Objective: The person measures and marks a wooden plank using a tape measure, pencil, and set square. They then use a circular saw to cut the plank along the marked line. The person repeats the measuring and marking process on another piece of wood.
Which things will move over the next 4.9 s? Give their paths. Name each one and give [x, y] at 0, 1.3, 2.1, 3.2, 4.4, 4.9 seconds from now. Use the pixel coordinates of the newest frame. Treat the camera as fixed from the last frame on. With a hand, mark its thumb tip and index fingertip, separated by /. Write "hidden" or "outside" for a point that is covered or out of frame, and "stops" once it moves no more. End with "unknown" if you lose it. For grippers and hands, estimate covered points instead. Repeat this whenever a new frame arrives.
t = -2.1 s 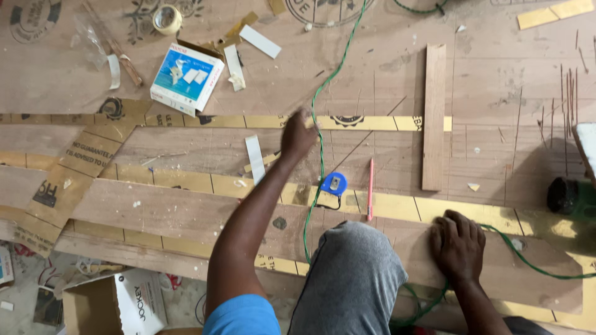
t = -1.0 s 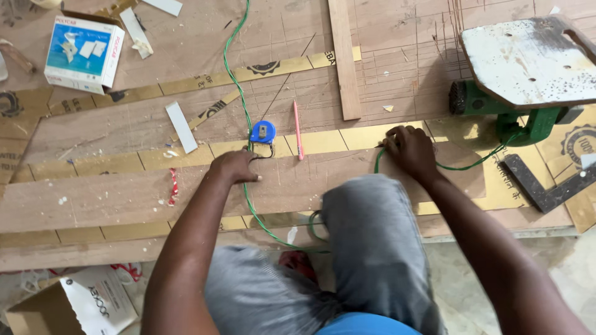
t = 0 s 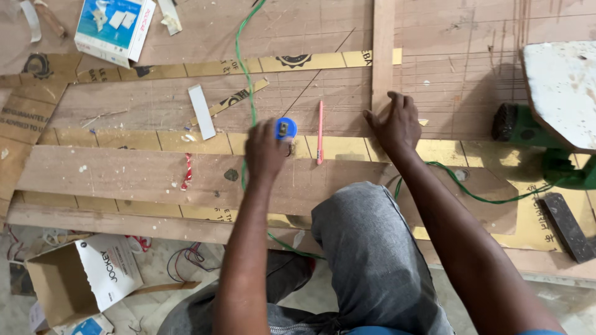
blue tape measure: [285, 128] [360, 147] [393, 164] [328, 145] [340, 47] [368, 31]
short wooden plank: [383, 51] [482, 75] stops
left hand: [289, 140]/[272, 119] [369, 160]/[350, 130] [367, 170]/[364, 154] [334, 158]/[322, 138] [319, 77]/[320, 70] [344, 66]/[341, 61]
right hand: [367, 115]/[392, 95] [357, 177]/[363, 154] [397, 193]/[403, 172] [405, 176]/[404, 168] [417, 88]/[428, 76] [431, 69]/[444, 65]

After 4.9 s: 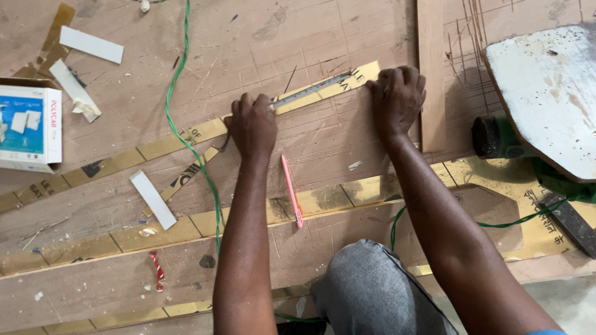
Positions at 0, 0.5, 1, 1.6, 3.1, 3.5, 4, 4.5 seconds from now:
blue tape measure: [270, 106] [306, 94] [311, 93] [279, 100] [266, 109] stops
pink pen: [292, 191] [292, 191] [292, 191] [292, 191] [292, 191] [292, 191] [292, 191] [394, 101]
left hand: [271, 108]/[265, 103] [307, 93]/[305, 93] [311, 93]/[308, 92] [280, 100]/[273, 99] [258, 108]/[258, 107] stops
right hand: [370, 81]/[384, 76] [400, 78]/[400, 69] [394, 80]/[395, 66] [390, 81]/[387, 71] [396, 81]/[394, 75] [374, 151]/[367, 139] [304, 196]/[280, 187] [369, 100]/[367, 103]

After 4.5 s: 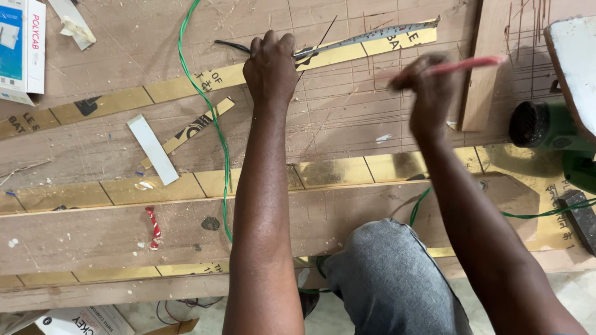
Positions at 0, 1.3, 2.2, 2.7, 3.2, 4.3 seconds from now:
blue tape measure: [295, 56] [296, 58] [296, 58] [296, 58] [297, 59] [297, 71]
pink pen: [450, 68] [405, 46] [400, 49] [400, 49] [402, 48] [434, 67]
left hand: [283, 54]/[286, 54] [288, 56]/[288, 54] [289, 55]/[288, 55] [288, 54]/[288, 55] [287, 55]/[288, 55] [291, 69]/[291, 68]
right hand: [421, 62]/[417, 66] [374, 43]/[378, 44] [368, 47]/[373, 48] [368, 46]/[374, 47] [372, 45]/[376, 46] [441, 58]/[448, 36]

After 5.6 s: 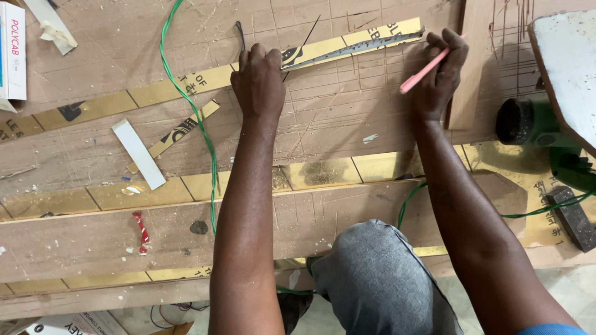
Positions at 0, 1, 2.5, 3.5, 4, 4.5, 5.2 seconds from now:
blue tape measure: [281, 71] [277, 73] [278, 72] [278, 71] [277, 74] [233, 209] [212, 199]
pink pen: [432, 64] [394, 57] [383, 64] [388, 62] [459, 100] [447, 106] [520, 246]
short wooden plank: [470, 61] [470, 61] [470, 61] [470, 61] [479, 51] [461, 59] [476, 67]
left hand: [271, 64]/[273, 68] [269, 64]/[273, 68] [268, 64]/[272, 68] [267, 62]/[270, 66] [274, 65]/[271, 60] [223, 168]/[216, 157] [189, 169]/[182, 170]
right hand: [438, 49]/[442, 33] [359, 55]/[363, 55] [350, 59]/[353, 59] [354, 57]/[355, 58] [450, 96]/[463, 76] [437, 101]/[462, 79] [528, 238]/[553, 230]

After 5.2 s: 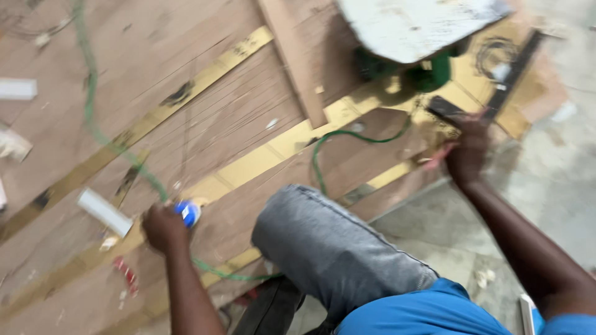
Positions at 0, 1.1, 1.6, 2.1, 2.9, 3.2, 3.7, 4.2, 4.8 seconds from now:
blue tape measure: [186, 214] [187, 182] [162, 185] stops
pink pen: [449, 146] [474, 112] hidden hidden [437, 214] [435, 214] [452, 230] [455, 238] [455, 239]
long gold laminate strip: [130, 137] [130, 137] [118, 121] [128, 111] [323, 176] [320, 175] [342, 192] [350, 188] [384, 184]
black metal try square: [486, 114] [475, 110] [472, 135] [479, 152] [368, 134] [367, 134] [375, 128] [388, 130] [390, 132]
left hand: [166, 205]/[162, 210] [185, 169]/[180, 161] [211, 76]/[189, 55] [223, 59]/[212, 46] [393, 166]/[377, 170] [392, 159]/[379, 161] [409, 178]/[378, 169] [421, 177]/[395, 176] [424, 176]/[414, 180]
right hand: [452, 137]/[457, 120] [466, 105]/[482, 112] [489, 112]/[495, 114] [505, 143]/[510, 137] [423, 184]/[430, 179] [414, 190]/[417, 180] [432, 191]/[439, 180] [427, 200]/[438, 186] [434, 202]/[447, 186]

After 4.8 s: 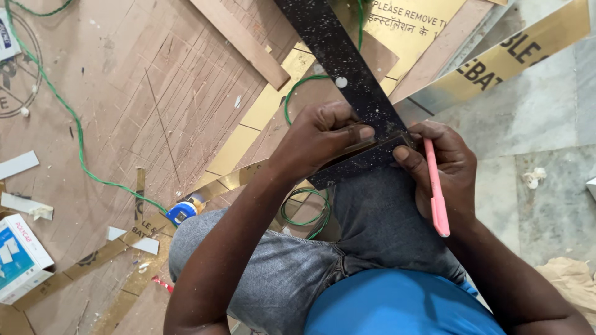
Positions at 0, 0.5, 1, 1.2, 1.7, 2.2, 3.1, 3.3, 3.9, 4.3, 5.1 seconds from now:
pink pen: [436, 186] [437, 185] [440, 183] [442, 183] [443, 185] [444, 184] [436, 183] [434, 182] [434, 183] [436, 183] [507, 194]
long gold laminate strip: [250, 173] [257, 170] [257, 171] [258, 171] [258, 171] [259, 170] [250, 177] [250, 177] [255, 175] [262, 172] [258, 171]
right hand: [400, 153]/[410, 130] [401, 149]/[411, 130] [402, 148]/[411, 129] [406, 148]/[413, 128] [406, 149]/[414, 127] [404, 150]/[414, 130] [401, 150]/[416, 135] [399, 151]/[417, 132] [399, 151]/[415, 131] [401, 150]/[417, 129] [490, 170]/[472, 139]

